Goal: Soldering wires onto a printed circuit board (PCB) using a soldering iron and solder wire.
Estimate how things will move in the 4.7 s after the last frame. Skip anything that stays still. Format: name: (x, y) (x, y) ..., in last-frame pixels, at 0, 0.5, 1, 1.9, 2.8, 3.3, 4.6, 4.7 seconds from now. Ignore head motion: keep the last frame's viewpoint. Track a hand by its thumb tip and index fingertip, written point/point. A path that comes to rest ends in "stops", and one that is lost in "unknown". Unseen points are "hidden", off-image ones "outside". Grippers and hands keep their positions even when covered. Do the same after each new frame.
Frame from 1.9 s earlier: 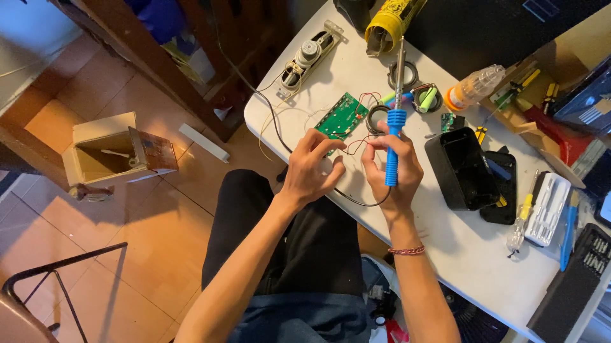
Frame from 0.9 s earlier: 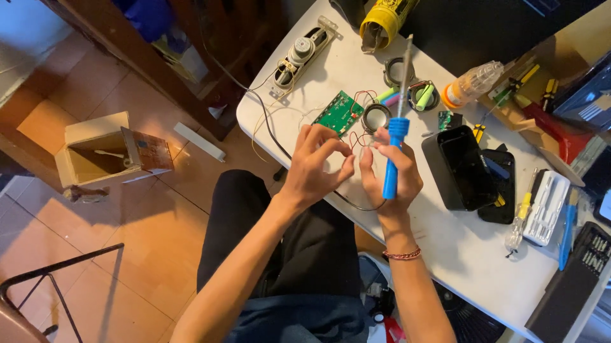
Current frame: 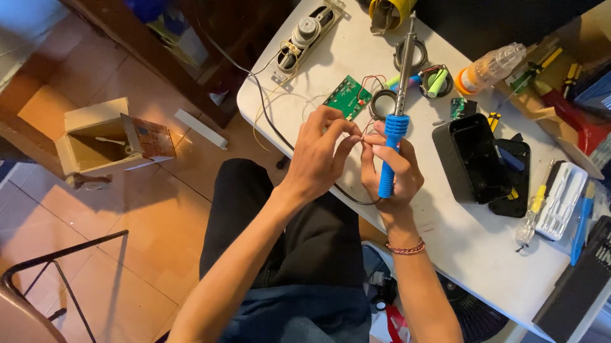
blue-handled soldering iron: (396, 125) (408, 118) (394, 114) (385, 106) (381, 89) stops
thin red and black speaker wires: (363, 137) (362, 131) (358, 130) (351, 131) (347, 122) stops
left hand: (356, 133)/(353, 133) (334, 127)/(338, 119) (348, 125)/(344, 112) (337, 123)/(335, 121) (343, 117)/(338, 117) stops
right hand: (360, 136)/(372, 146) (365, 134)/(382, 141) (360, 133)/(375, 137) (354, 127)/(366, 128) (348, 111)/(363, 111) (345, 113)/(363, 113) (353, 117)/(366, 111) (355, 118)/(366, 110)

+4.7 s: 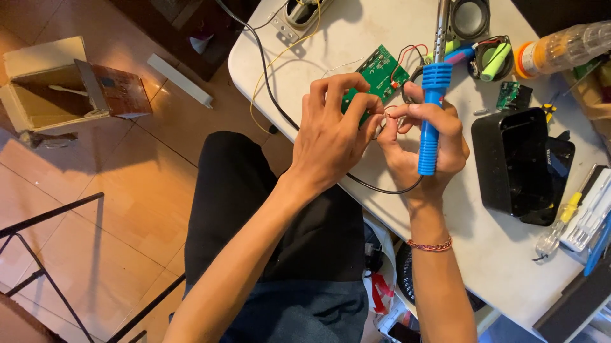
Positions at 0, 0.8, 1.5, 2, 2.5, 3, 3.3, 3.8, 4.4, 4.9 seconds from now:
blue-handled soldering iron: (436, 76) (451, 77) (446, 76) (449, 75) (449, 76) (423, 87) (417, 87) stops
right hand: (391, 109)/(414, 104) (394, 110)/(423, 104) (393, 111)/(420, 105) (391, 112)/(421, 102) (394, 109)/(424, 106) (385, 114)/(406, 122) (382, 112)/(401, 122) (382, 115)/(400, 124) stops

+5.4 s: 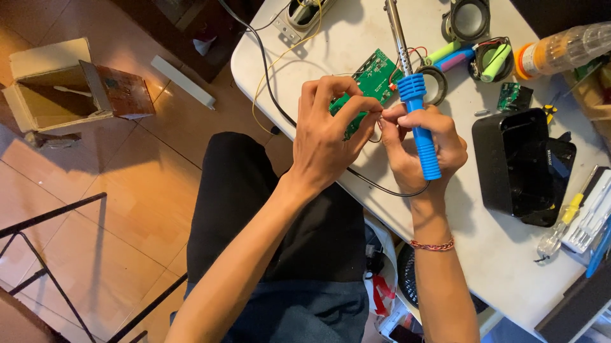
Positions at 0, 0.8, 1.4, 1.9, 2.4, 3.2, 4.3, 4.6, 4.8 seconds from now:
blue-handled soldering iron: (411, 87) (415, 84) (415, 84) (413, 86) (403, 91) (410, 88) (441, 131) stops
thin red and black speaker wires: (379, 121) (381, 121) (380, 122) (379, 122) (375, 124) (376, 123) (390, 137) (388, 141) hidden
left hand: (375, 107)/(374, 109) (375, 108)/(376, 107) (375, 108)/(374, 109) (375, 109)/(374, 111) (372, 107)/(373, 110) (373, 108)/(371, 111) (371, 119)/(373, 119) (361, 118)/(370, 116) (361, 116)/(371, 114)
right hand: (377, 114)/(401, 121) (382, 112)/(404, 116) (384, 115)/(403, 118) (380, 117)/(403, 120) (374, 120)/(396, 125) (377, 118)/(400, 124) (410, 168)/(409, 156) (417, 167)/(414, 155) (423, 171)/(418, 155)

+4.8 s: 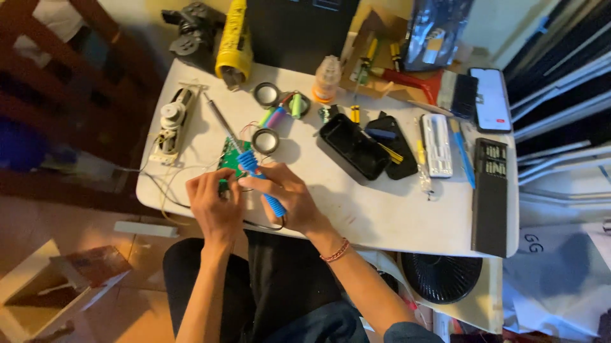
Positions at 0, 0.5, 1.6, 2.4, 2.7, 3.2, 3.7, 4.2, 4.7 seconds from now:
blue-handled soldering iron: (247, 161) (246, 161) (237, 163) (239, 163) (251, 160) (254, 133) (252, 131) (243, 136) (241, 141)
thin red and black speaker wires: hidden hidden (240, 184) (238, 184) (245, 179) (250, 164) (244, 164) (241, 167) (243, 170)
left hand: (231, 179)/(233, 174) (232, 180)/(235, 176) (232, 180)/(233, 173) (223, 174)/(221, 168) (226, 170)/(222, 159) (222, 161)/(215, 148) (224, 162)/(216, 158) (224, 159)/(222, 158) (226, 161)/(223, 157)
right hand: (263, 188)/(244, 182) (261, 189)/(240, 182) (250, 198)/(226, 182) (243, 184)/(231, 182) (249, 185)/(245, 181) (249, 157)/(253, 163) (246, 158)/(256, 156) (239, 161)/(251, 159) (242, 164)/(247, 166)

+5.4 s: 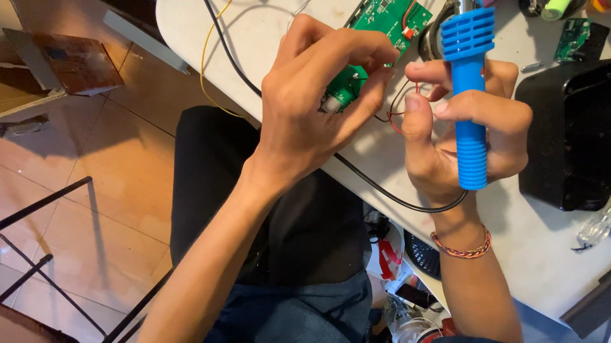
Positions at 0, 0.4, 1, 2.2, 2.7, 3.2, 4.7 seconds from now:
blue-handled soldering iron: (468, 35) (466, 34) (444, 40) (456, 170) hidden outside outside
thin red and black speaker wires: (401, 98) (403, 94) (404, 83) (406, 118) stops
left hand: (384, 63)/(386, 55) (385, 66)/(389, 44) (388, 66)/(385, 59) (355, 244)/(359, 188) unknown
right hand: (418, 88)/(450, 107) (414, 89)/(448, 105) (404, 102)/(407, 104) (410, 236)/(406, 207) unknown

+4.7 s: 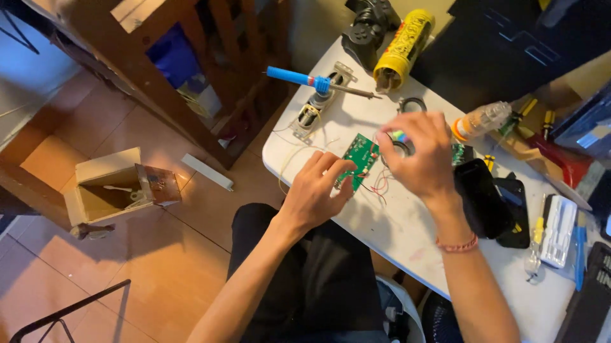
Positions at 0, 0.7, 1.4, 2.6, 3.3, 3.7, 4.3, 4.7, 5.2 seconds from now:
thin red and black speaker wires: (379, 186) (382, 184) (386, 187) (384, 177) (381, 173) (378, 175) (380, 177) (378, 174) (382, 184)
left hand: (345, 178)/(354, 168) (370, 179)/(372, 176) (370, 175)/(377, 172) (374, 176)/(377, 171) (374, 166)/(374, 164) (374, 165)/(373, 164) (376, 169)/(374, 170) (376, 168)/(373, 169) (375, 168)/(380, 167)
right hand: (377, 134)/(381, 132) (388, 191)/(385, 186) (386, 192)/(386, 188) (394, 172)/(408, 163) (385, 175)/(389, 171) (382, 177)/(386, 175) (385, 175)/(386, 180) (380, 168)/(382, 171) (393, 191)/(388, 168)

